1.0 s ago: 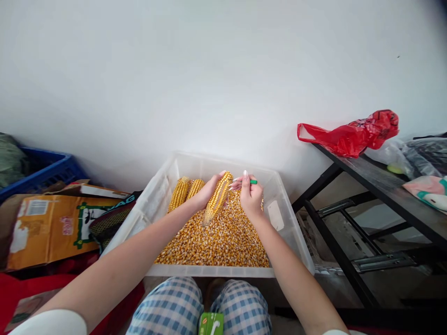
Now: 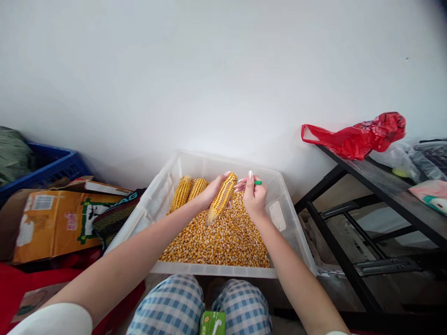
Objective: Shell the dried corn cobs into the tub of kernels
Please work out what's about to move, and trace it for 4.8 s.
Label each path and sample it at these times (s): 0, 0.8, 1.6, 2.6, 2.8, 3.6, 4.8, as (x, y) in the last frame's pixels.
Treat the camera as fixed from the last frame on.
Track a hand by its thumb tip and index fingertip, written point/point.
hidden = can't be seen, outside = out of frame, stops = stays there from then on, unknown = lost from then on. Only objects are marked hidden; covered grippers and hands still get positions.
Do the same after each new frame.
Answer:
right hand: (250, 178)/(242, 183) (243, 178)/(238, 184) (259, 170)/(247, 178) (251, 173)/(242, 179) (252, 176)/(240, 181) (256, 171)/(244, 178) (250, 174)/(242, 180)

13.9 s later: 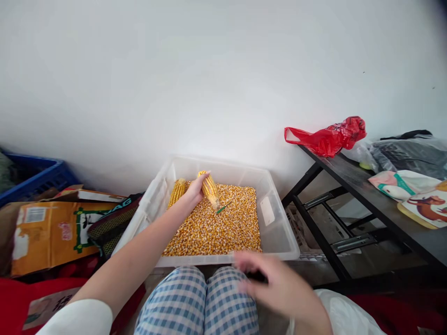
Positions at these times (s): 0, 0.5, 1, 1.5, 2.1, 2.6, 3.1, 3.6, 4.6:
dried yellow corn cob: (210, 189) (212, 187) (214, 189) (216, 190) (218, 192) (222, 200) (221, 201) (217, 199) (215, 200)
green-handled screwdriver: (223, 207) (220, 210) (243, 173) (242, 174) (245, 176) (243, 178) (241, 180) (234, 181) (234, 181)
left hand: (210, 173)/(210, 176) (217, 172)/(215, 170) (228, 187)/(222, 178) (229, 189)/(224, 179) (232, 184)/(231, 185) (230, 180)/(231, 191) (230, 182)/(229, 193) (228, 184)/(227, 195) (227, 185)/(225, 195)
right hand: (237, 251)/(231, 236) (223, 212)/(219, 211) (248, 169)/(243, 173) (247, 169)/(243, 174) (253, 167)/(246, 174) (252, 168)/(244, 176) (248, 171)/(240, 180) (237, 175)/(232, 184) (234, 176)/(230, 186)

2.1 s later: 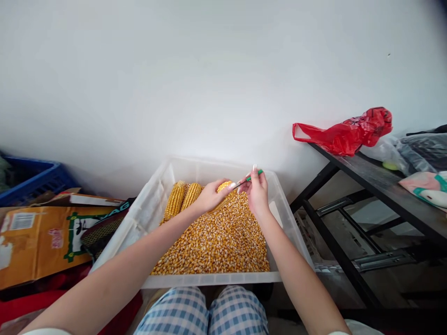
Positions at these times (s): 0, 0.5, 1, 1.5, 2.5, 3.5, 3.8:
dried yellow corn cob: (219, 197) (223, 207) (221, 208) (217, 205) stops
green-handled screwdriver: (249, 179) (247, 181) (244, 184) (237, 185) (236, 185) (242, 183) (241, 182)
left hand: (234, 189)/(233, 188) (232, 184)/(234, 196) (231, 186)/(231, 199) (230, 188)/(229, 200) (228, 189)/(227, 201) (224, 182)/(224, 194) (224, 184)/(224, 195)
right hand: (258, 169)/(251, 176) (258, 170)/(248, 179) (252, 173)/(243, 184) (239, 177)/(234, 188) (236, 179)/(232, 191) (245, 176)/(237, 186) (241, 177)/(235, 187)

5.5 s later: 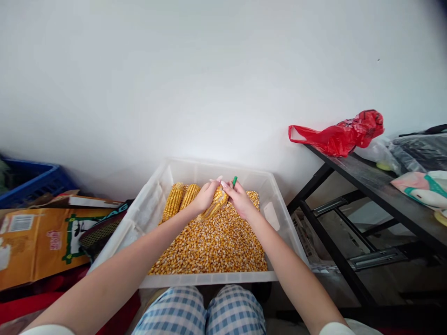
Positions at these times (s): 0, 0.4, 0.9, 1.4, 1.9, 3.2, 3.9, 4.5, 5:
dried yellow corn cob: (214, 204) (212, 207) (213, 205) (207, 209) (207, 212) (210, 203) (204, 199) (209, 194) (212, 190)
green-handled screwdriver: (234, 183) (230, 186) (236, 184) (229, 188) (227, 190) (230, 189) (232, 187) (237, 183) (248, 179)
right hand: (225, 185)/(230, 189) (220, 190)/(225, 190) (227, 186)/(231, 187) (219, 192)/(226, 193) (220, 194)/(223, 195) (219, 189)/(225, 189) (222, 186)/(224, 187) (229, 183)/(233, 184) (239, 177)/(244, 179)

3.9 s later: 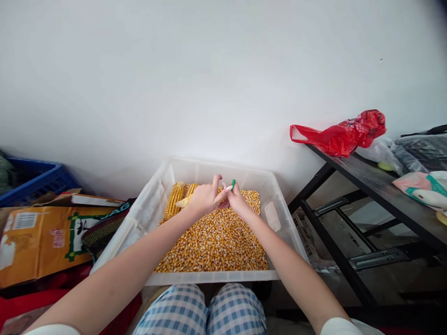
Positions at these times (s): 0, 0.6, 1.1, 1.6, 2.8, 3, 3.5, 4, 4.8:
dried yellow corn cob: (205, 198) (210, 193) (213, 189) (215, 192) (215, 192) (214, 193) (215, 192) stops
green-handled screwdriver: (233, 186) (238, 183) (249, 179) (242, 182) (242, 183) (240, 183) (242, 183) stops
left hand: (230, 188)/(221, 180) (228, 195)/(225, 181) (220, 198)/(217, 186) (218, 199)/(216, 189) (219, 199)/(216, 189) (219, 199)/(216, 190) (218, 198)/(217, 188) (219, 198)/(217, 188) (222, 199)/(221, 185)
right hand: (223, 186)/(225, 186) (230, 182)/(234, 184) (240, 177)/(245, 178) (233, 181)/(239, 182) (231, 183)/(239, 182) (230, 183)/(237, 183) (231, 182)/(238, 182) (233, 181)/(237, 182) (237, 178)/(238, 180)

